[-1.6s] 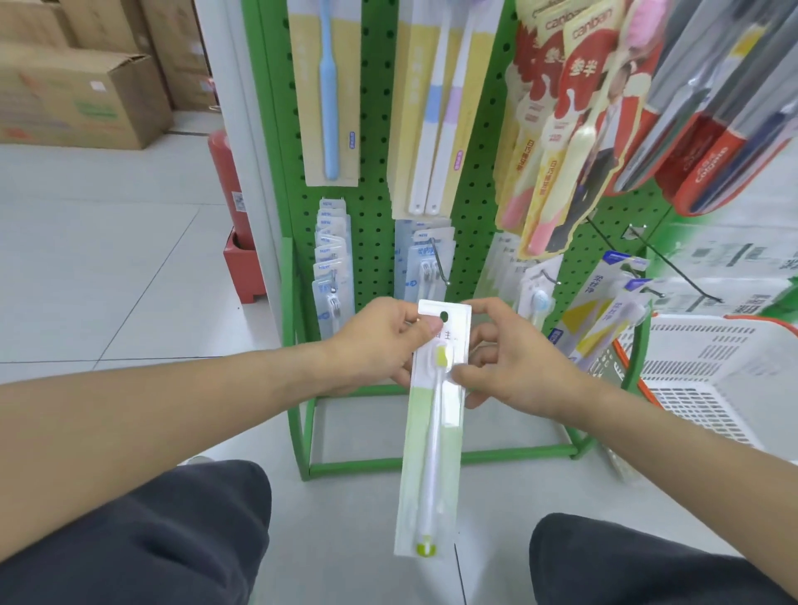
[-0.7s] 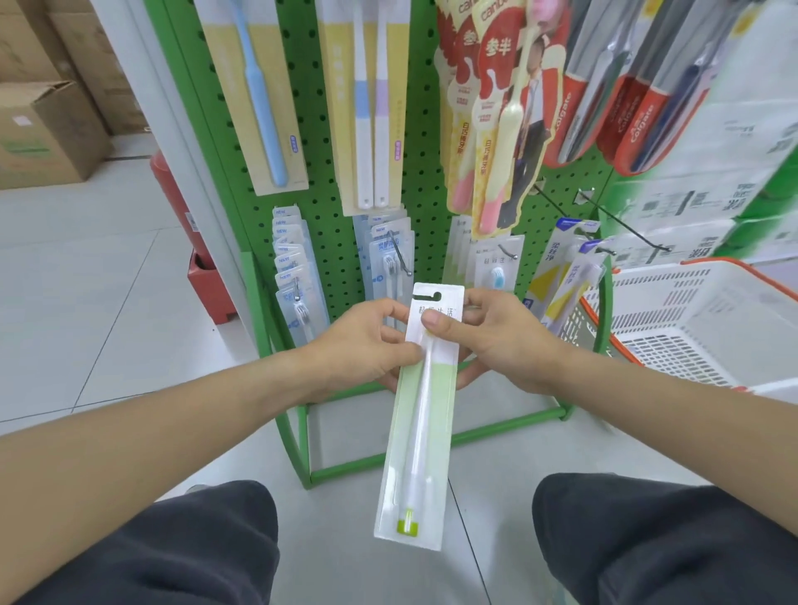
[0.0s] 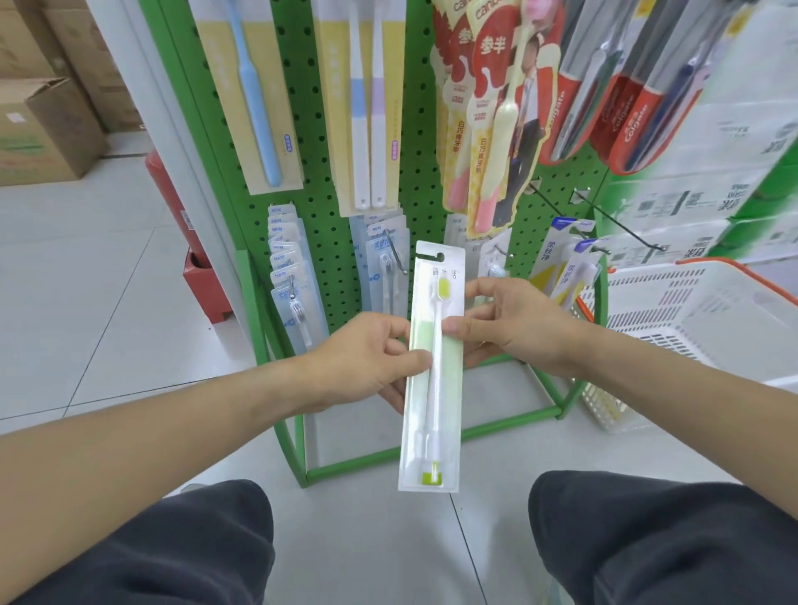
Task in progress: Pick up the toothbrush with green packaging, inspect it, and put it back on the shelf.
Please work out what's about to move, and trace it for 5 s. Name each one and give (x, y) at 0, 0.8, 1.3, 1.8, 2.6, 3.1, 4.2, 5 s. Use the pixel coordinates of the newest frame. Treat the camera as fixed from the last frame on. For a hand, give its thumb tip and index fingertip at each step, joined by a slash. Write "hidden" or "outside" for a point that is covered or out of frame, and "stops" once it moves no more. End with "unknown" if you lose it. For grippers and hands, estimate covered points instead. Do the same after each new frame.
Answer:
toothbrush in green and white pack: (433, 367) (441, 337) (436, 352) (396, 359) (416, 411) (424, 418) (549, 358) (568, 327)
left hand: (427, 360)/(432, 360) (427, 447)/(439, 405) (428, 437)/(439, 378) (396, 439)/(395, 414) (391, 474)/(419, 459) (423, 418)/(422, 426) (461, 333)/(467, 333) (485, 294)/(482, 300)
right hand: (444, 331)/(446, 310) (448, 364)/(435, 331) (440, 396)/(425, 364) (408, 408)/(413, 363) (433, 321)/(443, 337) (424, 342)/(437, 335) (488, 306)/(494, 310) (513, 264)/(516, 297)

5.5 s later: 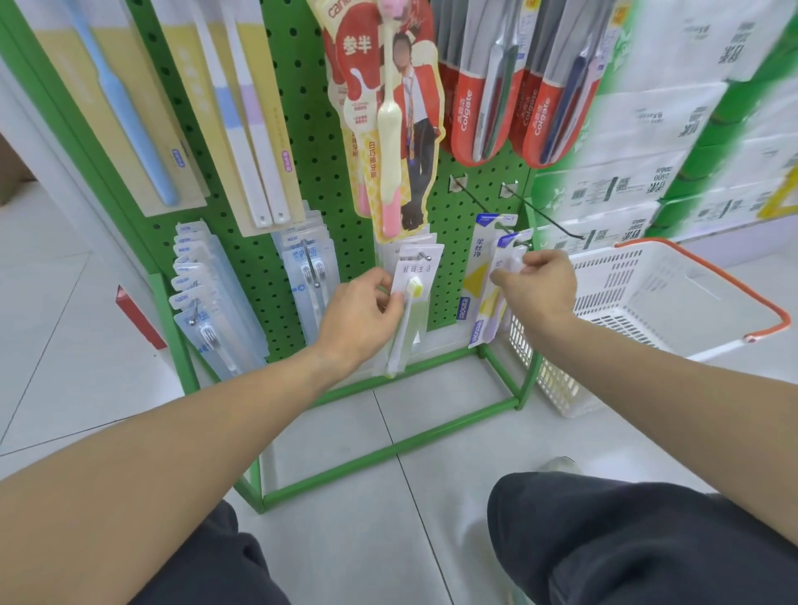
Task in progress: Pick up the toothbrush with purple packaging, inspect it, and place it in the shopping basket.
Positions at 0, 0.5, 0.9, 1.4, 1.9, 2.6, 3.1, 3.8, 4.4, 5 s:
toothbrush in green and white pack: (410, 309) (410, 307) (469, 472) stops
purple toothbrush in FROG pack: (497, 292) (498, 286) (527, 300) (513, 339) (426, 425) (390, 382) (394, 380) (384, 394) (385, 408) (374, 411)
left hand: (401, 289)/(396, 296) (404, 277)/(397, 295) (410, 274)/(402, 295) (407, 283)/(389, 320) (428, 356)/(428, 370) (393, 386)/(401, 386) (375, 433)/(395, 413) (371, 445)/(390, 431) (404, 438)/(384, 404) (375, 425)/(385, 420)
right hand: (495, 271)/(521, 260) (485, 260)/(523, 245) (492, 277)/(510, 258) (469, 319)/(501, 309) (411, 317)/(426, 331) (425, 275)/(420, 298) (412, 313)/(415, 305) (402, 369)/(397, 346) (394, 396)/(389, 382) (387, 377)/(390, 380)

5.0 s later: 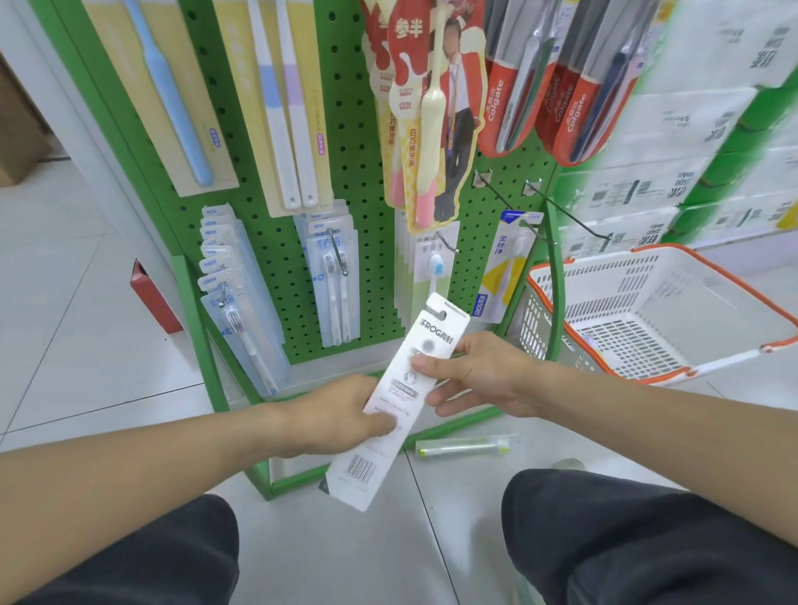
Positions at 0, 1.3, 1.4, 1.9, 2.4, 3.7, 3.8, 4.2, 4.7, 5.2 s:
toothbrush in green and white pack: (465, 445) (465, 445) (465, 445) (465, 445) (465, 445) (465, 445) (465, 445) (465, 445) (472, 466) (485, 434)
purple toothbrush in FROG pack: (398, 402) (410, 412) (411, 407) (441, 348) (505, 310) (511, 294) (515, 292) (517, 280) stops
left hand: (395, 416)/(405, 412) (422, 409)/(396, 454) (424, 392)/(406, 432) (420, 365)/(417, 377) (507, 313)/(524, 291) (499, 300)/(503, 303) (501, 301)/(502, 306) (473, 376)/(476, 374) (466, 469)/(470, 463) (460, 414)/(466, 425)
right hand: (410, 368)/(411, 372) (426, 370)/(424, 358) (431, 356)/(426, 352) (445, 328)/(459, 343) (525, 272)/(554, 249) (552, 320)/(546, 314) (536, 373)/(531, 370) (518, 488)/(491, 453) (476, 475)/(478, 472) (494, 371)/(494, 370)

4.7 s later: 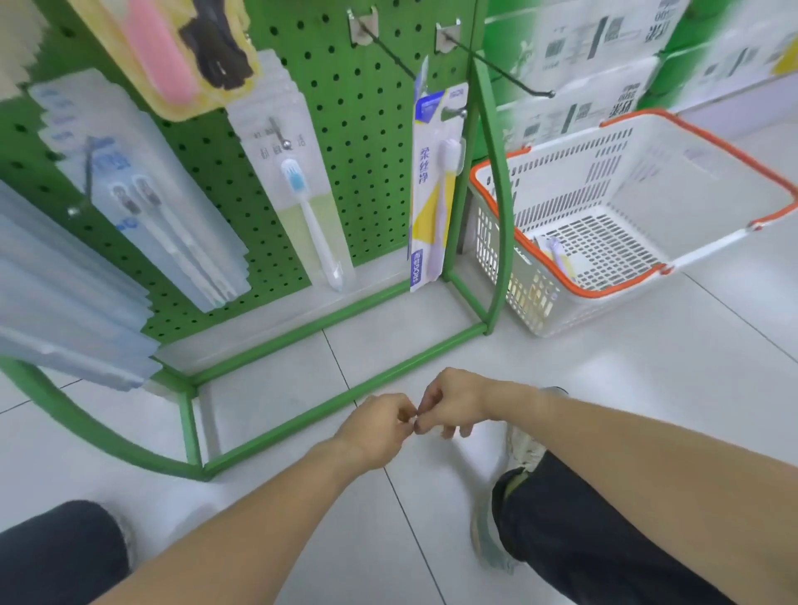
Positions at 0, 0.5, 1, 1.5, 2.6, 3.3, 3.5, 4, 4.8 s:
toothbrush in green and white pack: (414, 420) (395, 406) (333, 289) (316, 273) (308, 223) (257, 216) stops
purple toothbrush in FROG pack: (418, 106) (418, 106) (418, 106) (418, 106) (367, 141) (375, 227) (281, 420) (264, 492) (276, 415)
left hand: (409, 423)/(415, 413) (372, 379)/(380, 391) (316, 254)/(316, 269) (300, 234)/(301, 248) (285, 212)/(263, 214) (349, 253)/(334, 179) (330, 341)/(299, 259) (246, 359)/(275, 371) (214, 376)/(232, 359)
right hand: (418, 431)/(424, 424) (398, 322)/(395, 322) (327, 150)/(318, 118) (354, 146)/(344, 125) (384, 83)/(369, 75) (390, 129)/(370, 123) (329, 257)/(312, 268) (243, 324)/(255, 333) (266, 393)/(271, 381)

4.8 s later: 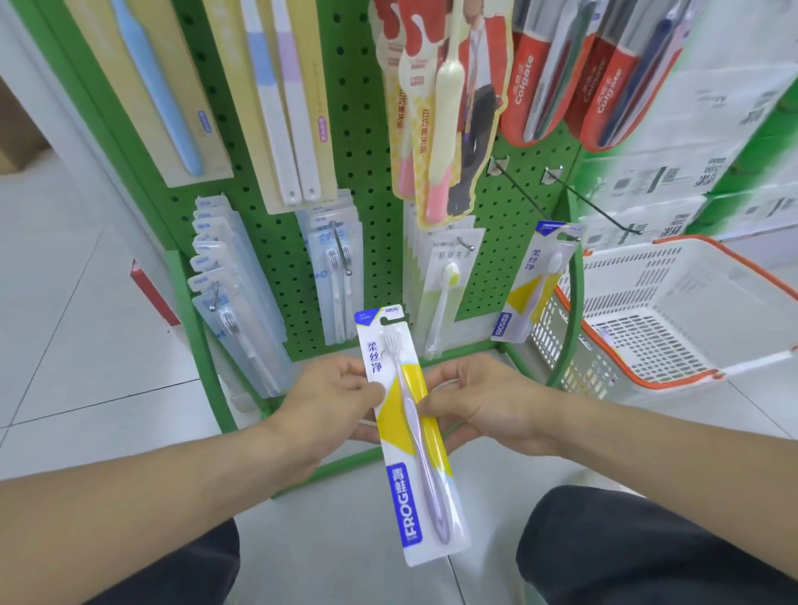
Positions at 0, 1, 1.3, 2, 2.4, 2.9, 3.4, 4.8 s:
purple toothbrush in FROG pack: (410, 434) (399, 433) (397, 432) (405, 442) (419, 450) (422, 444) (415, 430) (572, 450)
left hand: (380, 394)/(393, 384) (365, 361)/(356, 357) (364, 364)/(344, 342) (383, 382)/(377, 367) (386, 379)/(384, 349) (387, 386)/(382, 345) (387, 388)/(387, 351) (572, 449)/(580, 465)
right hand: (418, 413)/(411, 406) (424, 530)/(409, 505) (393, 485)/(399, 477) (397, 503)/(396, 429) (405, 491)/(397, 448) (405, 409)/(415, 422) (439, 507)/(419, 461) (606, 551)/(572, 464)

